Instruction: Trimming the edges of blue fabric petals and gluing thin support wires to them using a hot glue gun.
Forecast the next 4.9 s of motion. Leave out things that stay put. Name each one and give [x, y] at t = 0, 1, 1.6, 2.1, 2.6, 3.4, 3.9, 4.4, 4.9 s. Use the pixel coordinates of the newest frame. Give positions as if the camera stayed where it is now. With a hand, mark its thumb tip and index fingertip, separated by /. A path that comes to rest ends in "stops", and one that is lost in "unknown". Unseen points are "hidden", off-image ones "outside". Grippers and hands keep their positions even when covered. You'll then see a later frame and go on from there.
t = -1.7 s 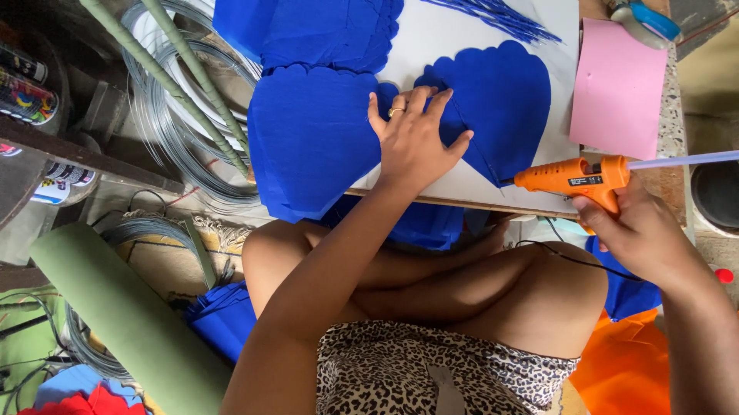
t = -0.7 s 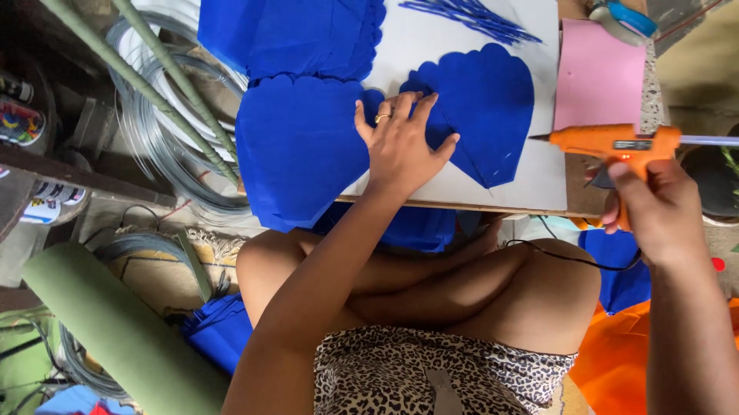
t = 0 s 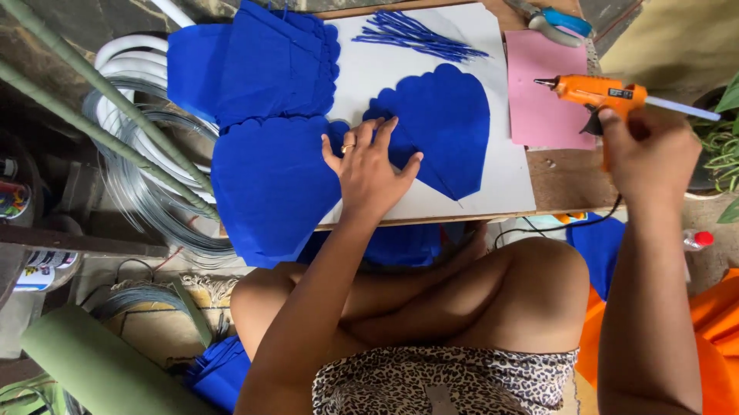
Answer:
orange hot glue gun: [606, 96] [572, 111] stops
blue scalloped fabric petal: [439, 124] [412, 116] [401, 116] [401, 117] [402, 116] [404, 123] [389, 111] [396, 129] [397, 130]
left hand: [417, 155]/[393, 122] [407, 159]/[387, 127] [405, 158]/[400, 148] [406, 157]/[404, 149] [406, 158]/[404, 147] [406, 160]/[403, 151] [393, 155]/[386, 134] [366, 154]/[366, 132] [367, 151]/[366, 125]
right hand: [610, 115]/[627, 124] [456, 188]/[436, 183] [449, 183]/[432, 180] [452, 185]/[432, 180] [452, 183]/[435, 182] [462, 186]/[439, 189] [442, 165]/[409, 141] [435, 158]/[402, 145] [430, 161]/[401, 150]

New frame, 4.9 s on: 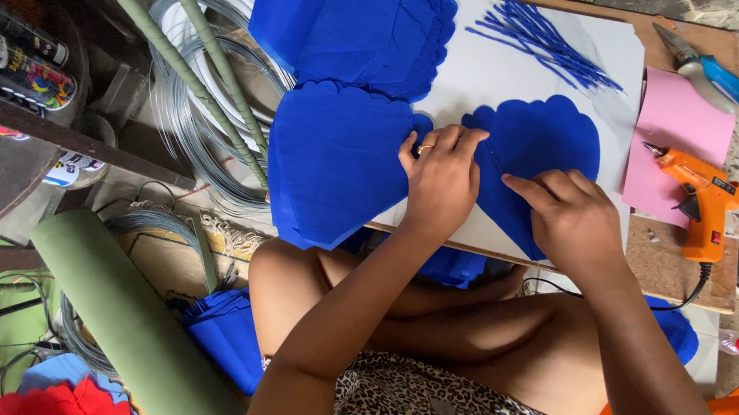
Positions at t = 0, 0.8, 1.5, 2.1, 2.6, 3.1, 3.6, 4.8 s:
left hand: [468, 162]/[481, 135] [473, 166]/[484, 138] [475, 167]/[481, 137] [474, 164]/[481, 135] [472, 164]/[481, 139] [490, 165]/[488, 163] [494, 314]/[490, 320] [381, 331]/[385, 338]
right hand: [539, 198]/[511, 176] [539, 201]/[509, 177] [543, 216]/[512, 187] [558, 247]/[523, 215] [564, 295]/[541, 269] [481, 343]/[483, 345] [438, 334]/[432, 331] [695, 267]/[697, 242]

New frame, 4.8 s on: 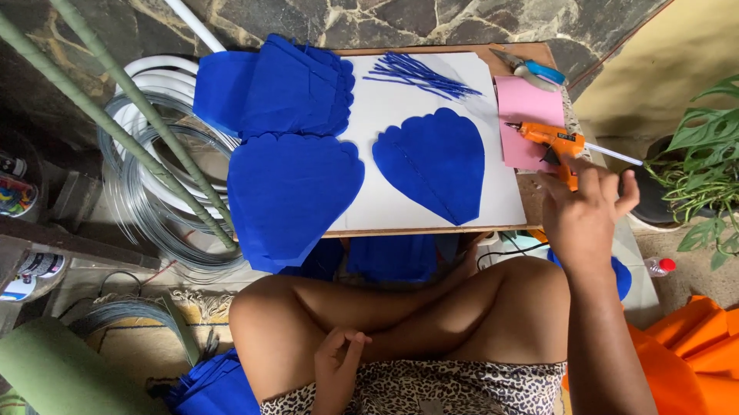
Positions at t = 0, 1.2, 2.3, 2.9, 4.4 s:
left hand: [362, 337]/[368, 344] [340, 330]/[346, 332] [348, 219]/[345, 203] [346, 221]/[342, 206] [346, 226]/[342, 218]
right hand: [552, 192]/[545, 175] [470, 62]/[470, 64] [434, 263]/[427, 260] [432, 274]/[423, 266] [433, 279]/[431, 273]

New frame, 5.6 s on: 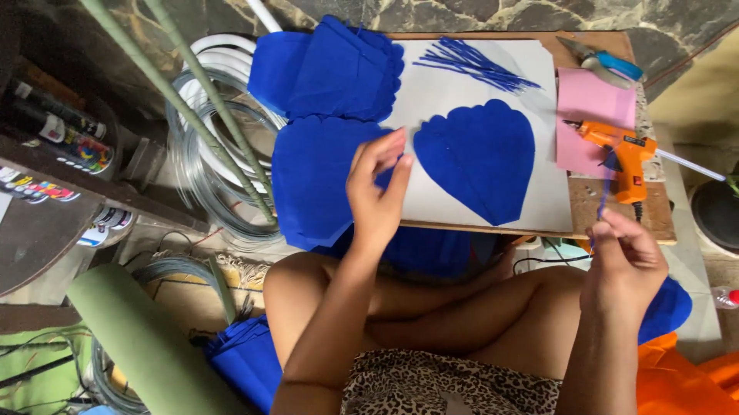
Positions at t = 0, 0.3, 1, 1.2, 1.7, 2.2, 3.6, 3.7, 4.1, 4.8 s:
orange hot glue gun: [624, 145] [624, 145] [624, 145] [624, 145] [624, 145] [624, 145] [615, 144] [614, 145] [653, 131] [542, 135]
thin blue support wire: [605, 190] [525, 172] [491, 159] [492, 163] [495, 163] [495, 166] [491, 167] stops
left hand: [415, 161]/[409, 134] [489, 160]/[493, 140] [487, 160]/[493, 139] [486, 159]/[492, 140] [487, 158]/[496, 140] [488, 161]/[498, 142] [481, 160]/[485, 148] stops
right hand: [592, 228]/[598, 220] [529, 203]/[530, 192] [504, 194]/[502, 183] [518, 195]/[514, 185] [536, 221]/[535, 206] [514, 218]/[505, 207] [610, 168]/[645, 161] [610, 168]/[644, 162] [659, 160]/[669, 162] [538, 163]/[555, 148]

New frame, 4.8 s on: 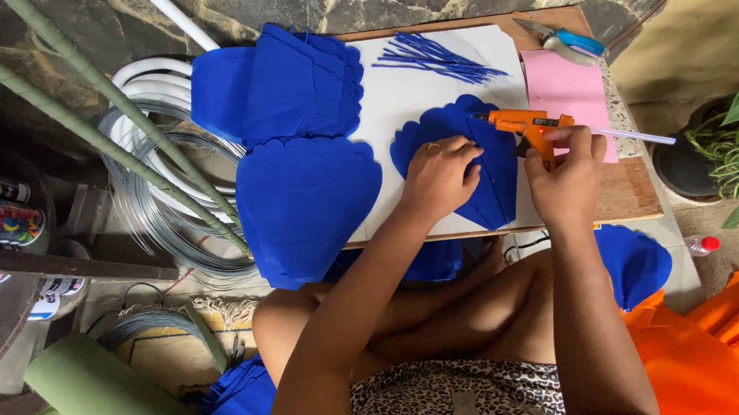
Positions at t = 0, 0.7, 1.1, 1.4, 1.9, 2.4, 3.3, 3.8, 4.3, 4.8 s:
orange hot glue gun: [535, 126] [530, 126] [531, 129] [531, 131] [537, 124] [537, 126] [556, 126] [549, 123] [544, 125] [551, 134]
right hand: [534, 156]/[551, 139] [530, 157]/[547, 139] [531, 159]/[546, 142] [532, 162]/[547, 145] [536, 156]/[552, 138] [535, 161]/[552, 141] [551, 162]/[561, 142] [542, 143]/[549, 129] [538, 146]/[545, 136] [545, 157]/[551, 147]

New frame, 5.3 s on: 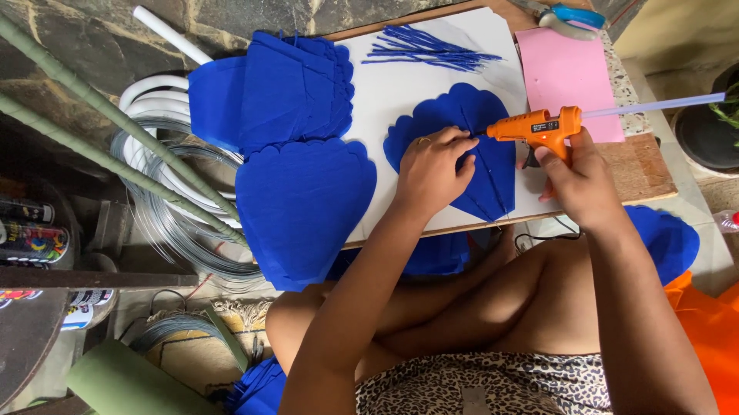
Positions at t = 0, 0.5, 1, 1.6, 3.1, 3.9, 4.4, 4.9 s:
orange hot glue gun: [543, 129] [552, 132] [552, 133] [545, 131] [551, 157] [563, 187] [570, 201] [574, 209]
right hand: [542, 153]/[548, 138] [551, 157]/[557, 142] [553, 159]/[556, 140] [547, 155]/[550, 142] [554, 184]/[558, 165] [566, 213]/[571, 199] [575, 231]/[578, 206] [579, 238]/[583, 213]

